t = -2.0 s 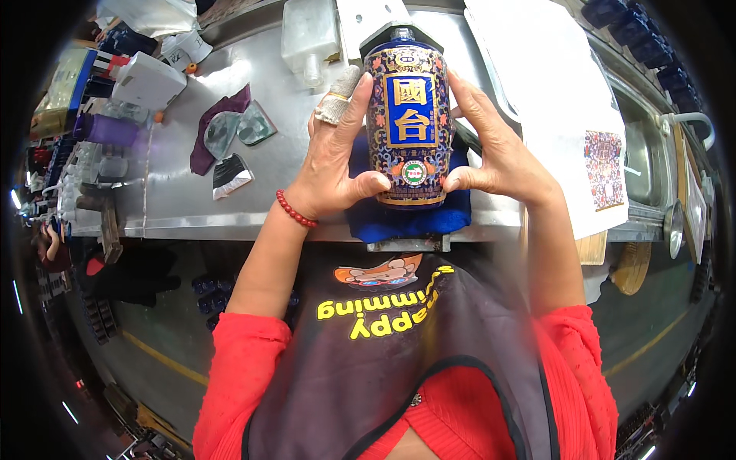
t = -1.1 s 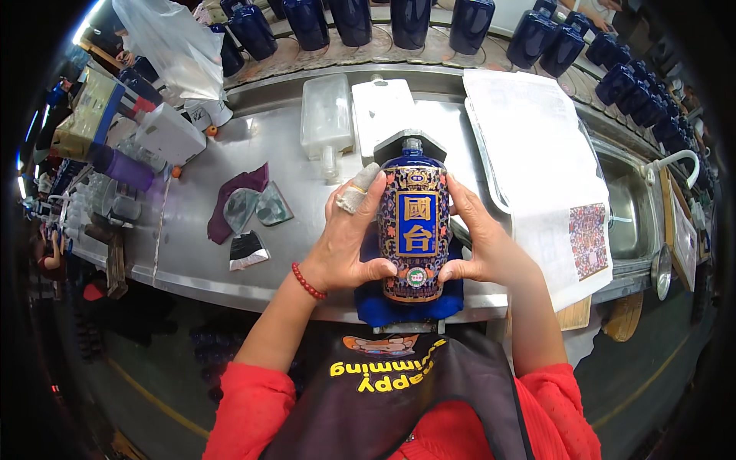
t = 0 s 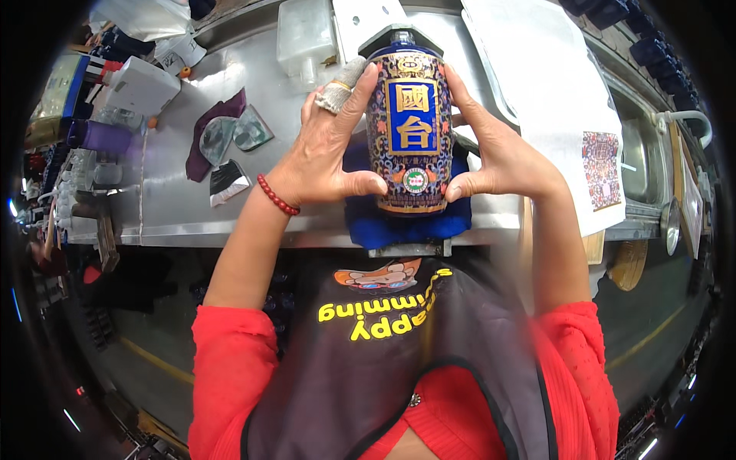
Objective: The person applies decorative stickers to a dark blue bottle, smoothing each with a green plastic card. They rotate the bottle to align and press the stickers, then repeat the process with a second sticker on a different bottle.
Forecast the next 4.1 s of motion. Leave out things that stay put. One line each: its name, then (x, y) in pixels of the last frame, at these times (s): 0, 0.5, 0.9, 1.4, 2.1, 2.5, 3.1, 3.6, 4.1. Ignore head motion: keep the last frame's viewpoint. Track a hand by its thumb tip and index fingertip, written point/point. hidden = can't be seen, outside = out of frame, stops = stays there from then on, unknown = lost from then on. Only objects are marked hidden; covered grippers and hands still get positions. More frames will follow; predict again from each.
green plastic card: hidden hidden hidden hidden hidden hidden hidden (389, 108) (428, 246)
left hand: (390, 199)/(376, 70) (385, 202)/(376, 72) (383, 206)/(376, 77) (383, 212)/(377, 83) (387, 212)/(366, 76) (382, 211)/(368, 78) (384, 206)/(368, 78) (390, 218)/(345, 97) (408, 221)/(367, 133)
right hand: (443, 205)/(445, 70) (444, 208)/(444, 66) (444, 207)/(443, 68) (444, 209)/(446, 71) (445, 213)/(449, 70) (446, 211)/(451, 72) (447, 208)/(449, 77) (412, 124)/(401, 112) (446, 238)/(438, 237)

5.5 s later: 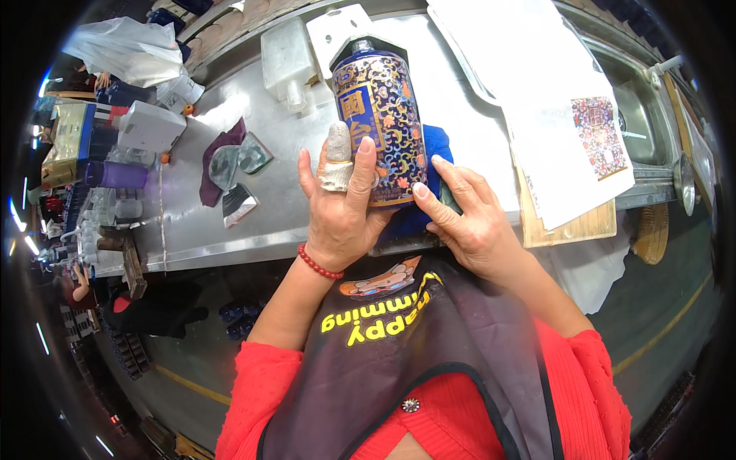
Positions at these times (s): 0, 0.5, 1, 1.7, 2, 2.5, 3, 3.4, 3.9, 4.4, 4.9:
green plastic card: (450, 195) (441, 162) (431, 128) (433, 119) (435, 115) (436, 108) (455, 131) (421, 129) (452, 138) (437, 165) (400, 148)
left hand: (399, 201)/(371, 139) (389, 201)/(412, 183) (405, 202)/(365, 139) (397, 179)/(359, 86) (399, 153)/(366, 69) (398, 156)/(373, 71) (426, 219)/(413, 141) (413, 217)/(382, 141) (399, 201)/(422, 170) (389, 203)/(359, 147) (404, 208)/(344, 142)
right hand: (435, 226)/(412, 188) (471, 198)/(465, 160) (429, 107)/(429, 100) (429, 127)/(394, 78) (431, 122)/(397, 68) (437, 135)/(400, 87) (455, 159)/(425, 113) (418, 110)/(418, 99) (455, 121)/(448, 114) (434, 156)/(438, 142) (404, 160)/(399, 138)

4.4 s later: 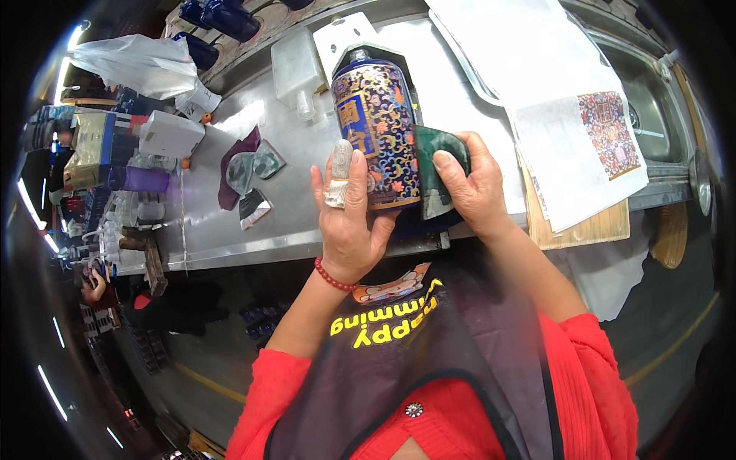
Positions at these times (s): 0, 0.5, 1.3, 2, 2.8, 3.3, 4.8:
dark blue bottle with ornate label: (376, 131) (379, 132) (380, 138) (382, 135) (379, 130) (377, 128) (391, 126)
green plastic card: (439, 168) (394, 153) (384, 140) (396, 117) (461, 112) (456, 111) (464, 145)
left hand: (393, 206)/(359, 152) (407, 211)/(346, 148) (399, 214)/(342, 154) (399, 213)/(351, 151) (400, 203)/(348, 116) (385, 150)/(352, 88) (392, 197)/(357, 133)
right hand: (435, 159)/(440, 145) (399, 164)/(393, 143) (408, 152)/(400, 139) (413, 130)/(398, 110) (461, 96)/(458, 94) (456, 86)/(446, 72) (465, 124)/(455, 88)

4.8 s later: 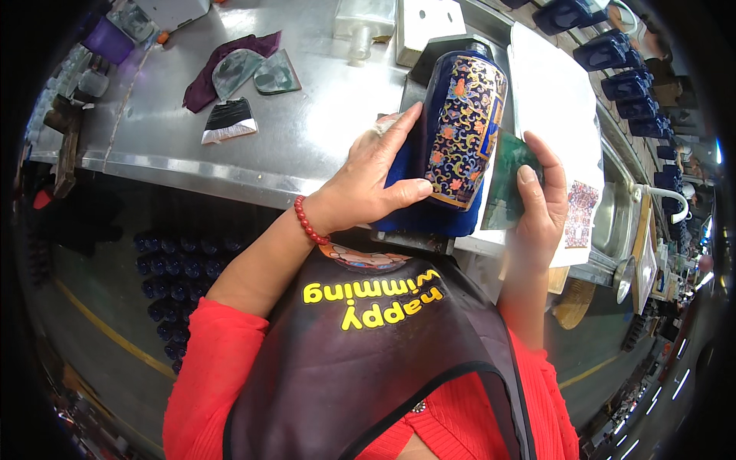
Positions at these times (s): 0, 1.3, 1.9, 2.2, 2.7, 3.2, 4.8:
green plastic card: (509, 181) (506, 177) (507, 182) (507, 184) (507, 188) (505, 193) (506, 196)
left hand: (429, 190)/(414, 107) (417, 182)/(409, 120) (437, 203)/(410, 119) (402, 211)/(405, 166) (406, 199)/(411, 174) (410, 180)/(408, 167) (416, 193)/(408, 160)
right hand: (525, 169)/(528, 135) (516, 168)/(519, 136) (495, 197)/(483, 155) (497, 198)/(491, 154) (499, 199)/(502, 154) stops

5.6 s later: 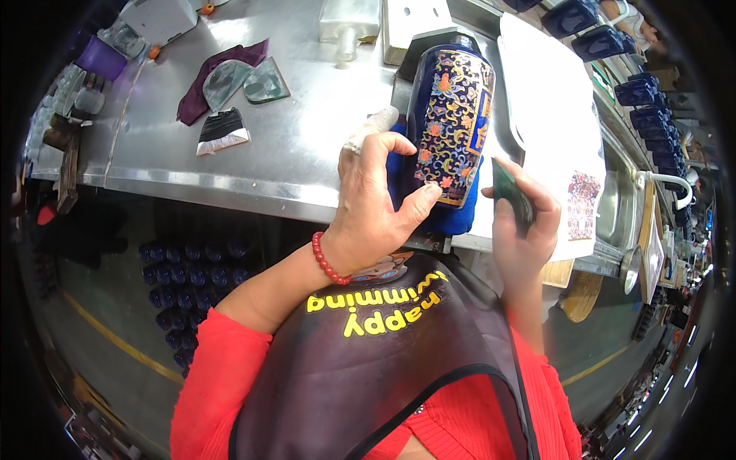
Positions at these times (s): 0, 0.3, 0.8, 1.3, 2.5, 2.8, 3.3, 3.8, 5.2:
green plastic card: (511, 197) (493, 207) (455, 204) (463, 197) (459, 194) (498, 213) (472, 204) (474, 207) (476, 223)
left hand: (432, 190)/(406, 146) (437, 177)/(408, 136) (411, 169)/(404, 144) (417, 189)/(410, 150) (415, 192)/(410, 148) (411, 192)/(406, 149) (402, 193)/(401, 153) (414, 191)/(405, 146) (414, 189)/(405, 145)
right hand: (497, 199)/(517, 179) (486, 204)/(502, 200) (459, 230)/(453, 218) (467, 227)/(462, 215) (464, 228)/(456, 214) (496, 212)/(494, 183) (472, 198)/(471, 172) (474, 201)/(473, 174) (482, 217)/(482, 196)

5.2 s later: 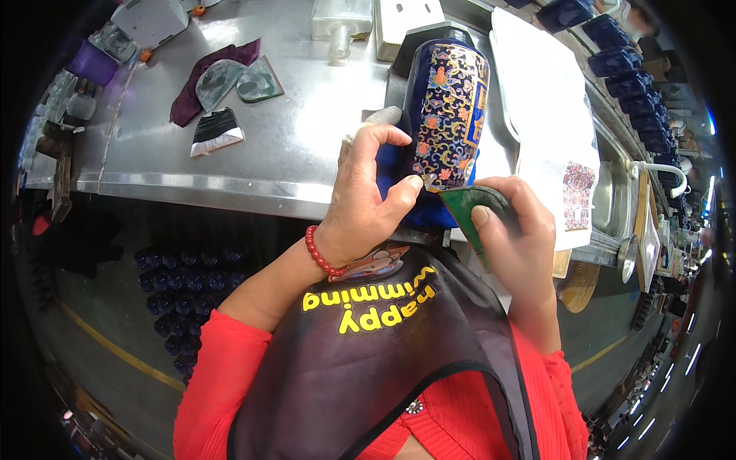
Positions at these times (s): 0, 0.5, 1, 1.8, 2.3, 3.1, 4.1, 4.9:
green plastic card: (475, 215) (468, 217) (459, 214) (468, 187) (473, 173) (473, 158) hidden (473, 176)
left hand: (411, 183)/(401, 140) (408, 183)/(398, 140) (405, 187)/(395, 142) (426, 201)/(450, 146) (408, 192)/(440, 164) (428, 211)/(433, 129) (428, 113)/(415, 51) (428, 194)/(445, 130)
right hand: (481, 209)/(480, 188) (473, 205)/(471, 181) (465, 203)/(461, 173) (444, 204)/(467, 151) (433, 190)/(455, 151) (431, 206)/(458, 137) (460, 127)/(477, 75) (437, 207)/(443, 164)

